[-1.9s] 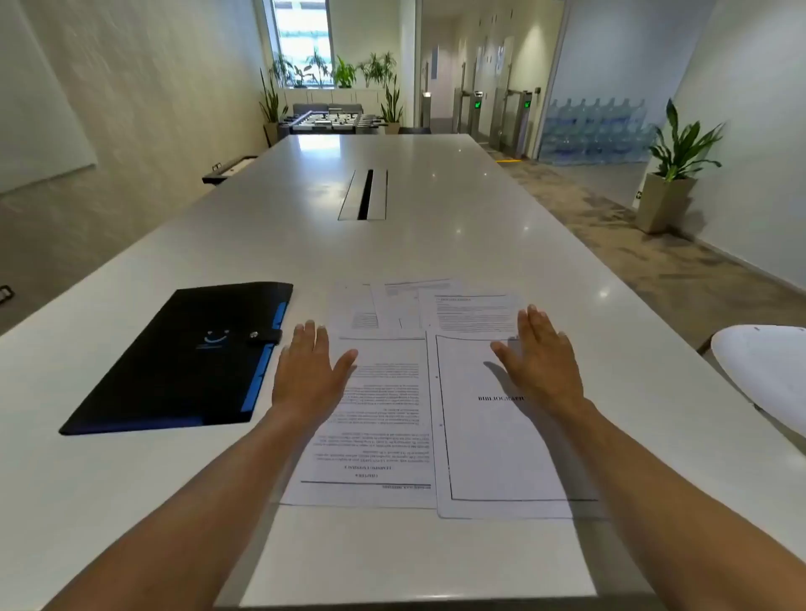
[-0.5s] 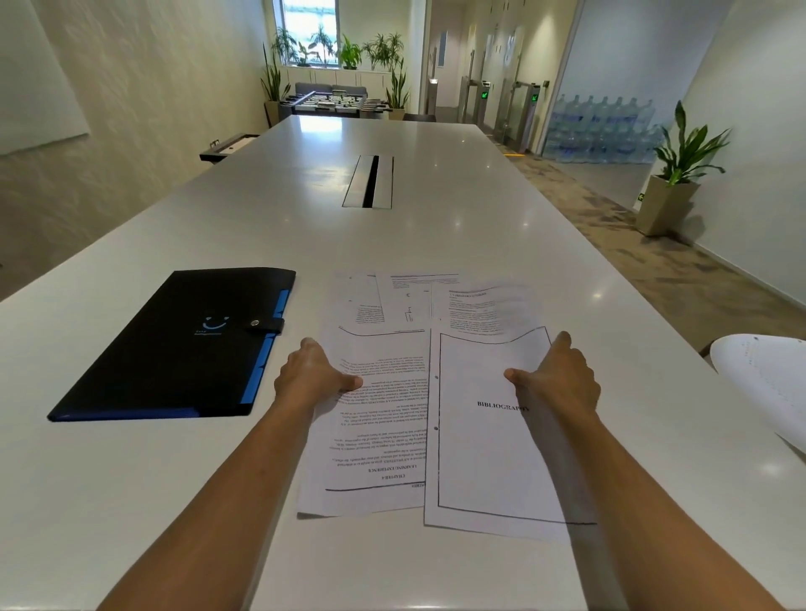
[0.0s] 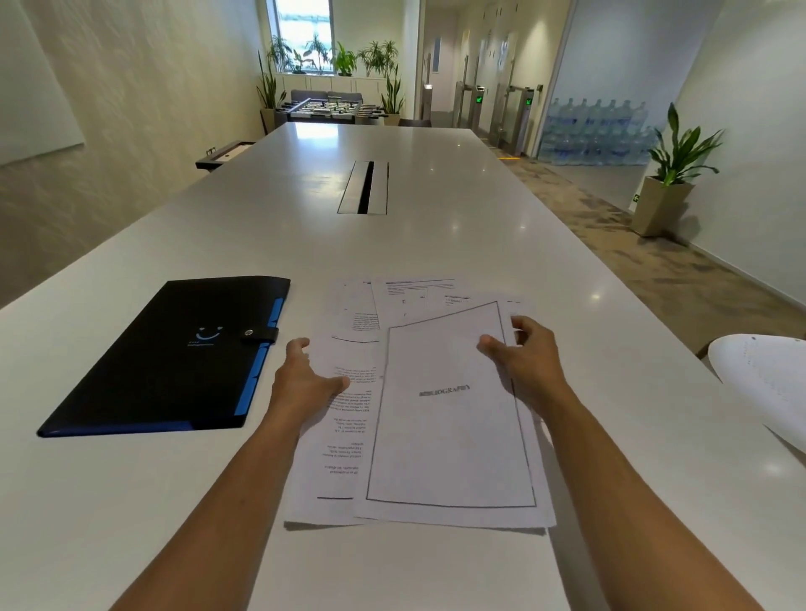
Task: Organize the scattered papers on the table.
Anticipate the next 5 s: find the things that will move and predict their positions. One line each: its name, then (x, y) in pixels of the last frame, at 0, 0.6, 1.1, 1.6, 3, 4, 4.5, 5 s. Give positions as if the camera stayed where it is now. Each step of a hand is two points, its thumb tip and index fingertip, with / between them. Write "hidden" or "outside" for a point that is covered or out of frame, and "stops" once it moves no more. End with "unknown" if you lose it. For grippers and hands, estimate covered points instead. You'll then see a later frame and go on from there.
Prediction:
stack of white printed papers: (428, 401) (388, 402) (400, 354) (497, 358) (436, 359) (430, 355) (441, 235) (427, 278)
left hand: (349, 381)/(311, 341) (354, 377)/(317, 342) (355, 323)/(342, 309) (354, 326)/(310, 316) (368, 324)/(372, 320) (386, 317)/(376, 298) (380, 206)/(360, 175) (378, 220)/(330, 168)
right hand: (479, 339)/(504, 319) (434, 347)/(453, 333) (434, 340)/(436, 322) (540, 346)/(550, 347) (474, 342)/(477, 332) (466, 340)/(479, 319) (491, 219)/(532, 176) (479, 253)/(533, 188)

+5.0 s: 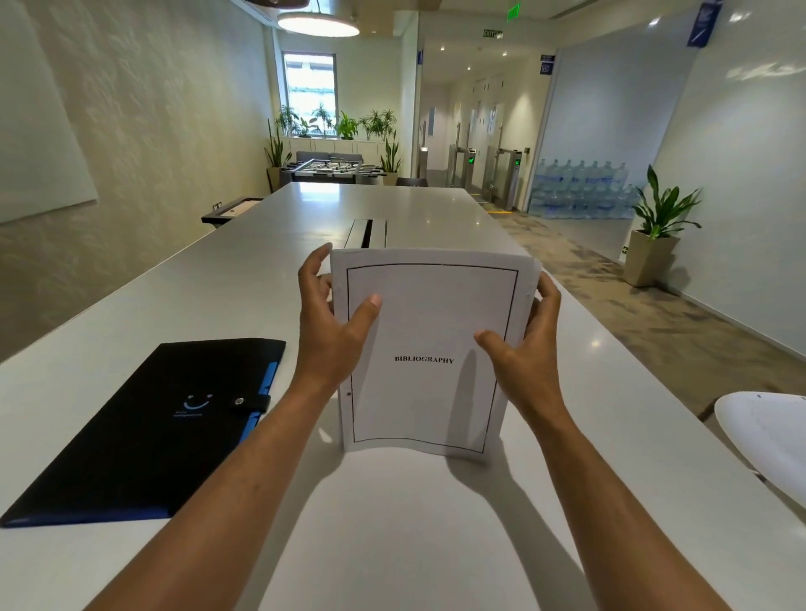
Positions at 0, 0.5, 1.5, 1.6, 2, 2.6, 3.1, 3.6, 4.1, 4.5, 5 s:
stack of white printed papers: (424, 355) (426, 357) (429, 343) (428, 337) (419, 306) (419, 361) (421, 383) (420, 375) (422, 372) (431, 352) (422, 335)
left hand: (375, 296)/(329, 247) (366, 279)/(370, 251) (365, 384)/(370, 370) (364, 378)/(366, 361) (379, 372)/(361, 350) (367, 395)/(335, 388) (340, 356)/(328, 335) (349, 380)/(327, 356) (352, 389)/(337, 366) (340, 355)/(330, 344) (400, 360)/(376, 341)
right hand: (477, 330)/(527, 267) (485, 288)/(506, 251) (470, 403)/(477, 376) (471, 395)/(481, 373) (462, 394)/(464, 381) (474, 389)/(477, 369) (490, 386)/(489, 369) (489, 398)/(492, 376) (485, 397)/(489, 383) (491, 382)/(496, 368) (455, 397)/(465, 376)

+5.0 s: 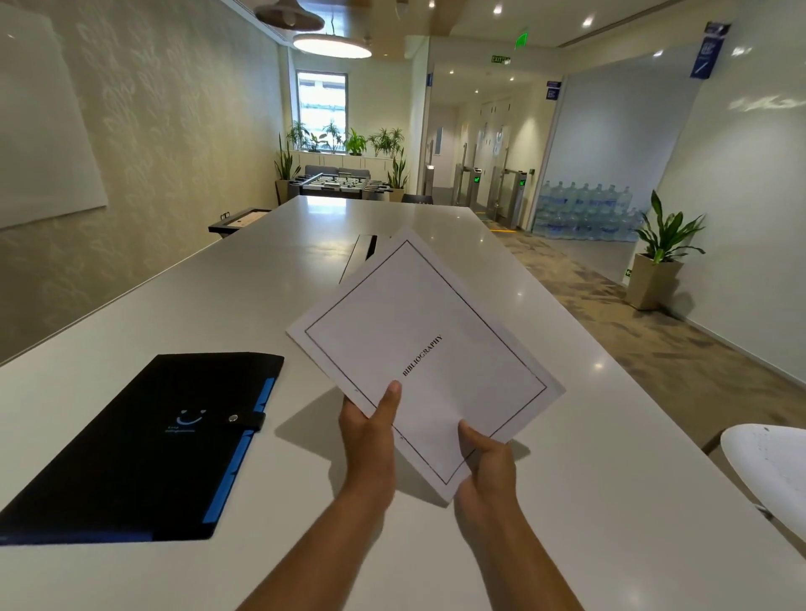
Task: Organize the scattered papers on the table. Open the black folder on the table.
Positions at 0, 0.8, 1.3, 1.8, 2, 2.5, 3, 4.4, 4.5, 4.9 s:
stack of white printed papers: (423, 358) (426, 348) (432, 371) (423, 386) (419, 420) (413, 441) stops
black folder with blue dividers: (160, 441) (160, 441) (160, 441) (160, 441) (160, 441) (160, 441) (160, 441) (160, 441) (160, 441) (185, 470)
left hand: (399, 384)/(376, 363) (379, 337)/(375, 321) (382, 387)/(373, 363) (378, 397)/(362, 383) (371, 425)/(351, 404) (369, 443)/(363, 424) (368, 440)/(362, 429) (282, 445)/(278, 416) (284, 445)/(280, 417) (289, 444)/(278, 417)
right hand: (455, 424)/(465, 402) (493, 378)/(507, 339) (477, 406)/(486, 383) (473, 422)/(485, 402) (478, 455)/(486, 419) (463, 479)/(467, 450) (470, 468)/(466, 462) (287, 441)/(297, 436) (290, 447)/(294, 430) (290, 431)/(297, 412)

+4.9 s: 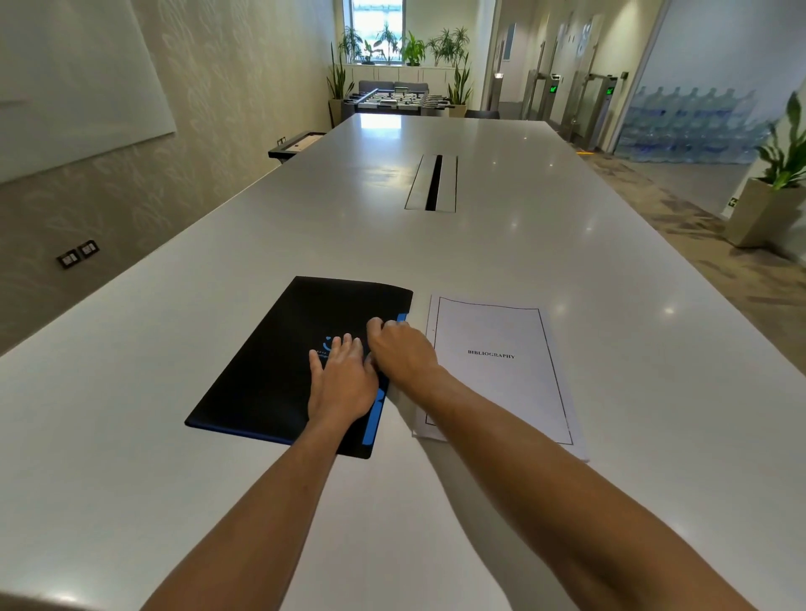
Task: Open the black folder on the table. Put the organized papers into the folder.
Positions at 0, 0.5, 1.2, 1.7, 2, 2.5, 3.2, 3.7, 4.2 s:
left hand: (369, 356)/(357, 331) (385, 361)/(376, 334) (377, 346)/(347, 282) (354, 317)/(354, 265) (368, 336)/(385, 299) (431, 361)/(379, 357) (429, 373)/(383, 344) stops
right hand: (370, 345)/(376, 327) (403, 342)/(406, 327) (423, 342)/(420, 331) (407, 340)/(424, 314) (506, 348)/(529, 331) (538, 369)/(567, 371) (532, 369)/(552, 364) (547, 367)/(567, 367) (548, 373)/(548, 359)

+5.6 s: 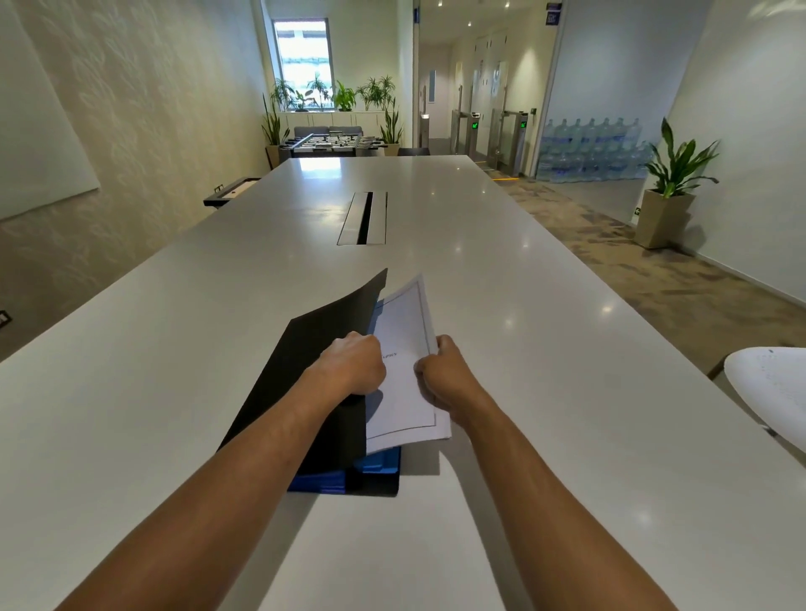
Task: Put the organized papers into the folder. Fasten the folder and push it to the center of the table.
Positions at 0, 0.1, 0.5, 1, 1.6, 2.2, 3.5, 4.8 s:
stack of white printed papers: (399, 372) (401, 377) (405, 463) hidden hidden hidden hidden hidden
black folder with blue dividers: (317, 393) (330, 395) (347, 400) (352, 402) (351, 403) (350, 402) (355, 300) (346, 267)
left hand: (374, 359)/(370, 360) (382, 360)/(379, 355) (408, 358)/(401, 361) (425, 380)/(424, 347) (404, 389)/(409, 373) (409, 395)/(414, 378) (308, 315)/(297, 301) (322, 300)/(313, 299)
right hand: (421, 363)/(424, 346) (407, 369)/(414, 347) (379, 398)/(380, 390) (434, 374)/(441, 361) (413, 391)/(410, 381) (409, 395)/(408, 384) (399, 329)/(416, 301) (375, 306)/(372, 305)

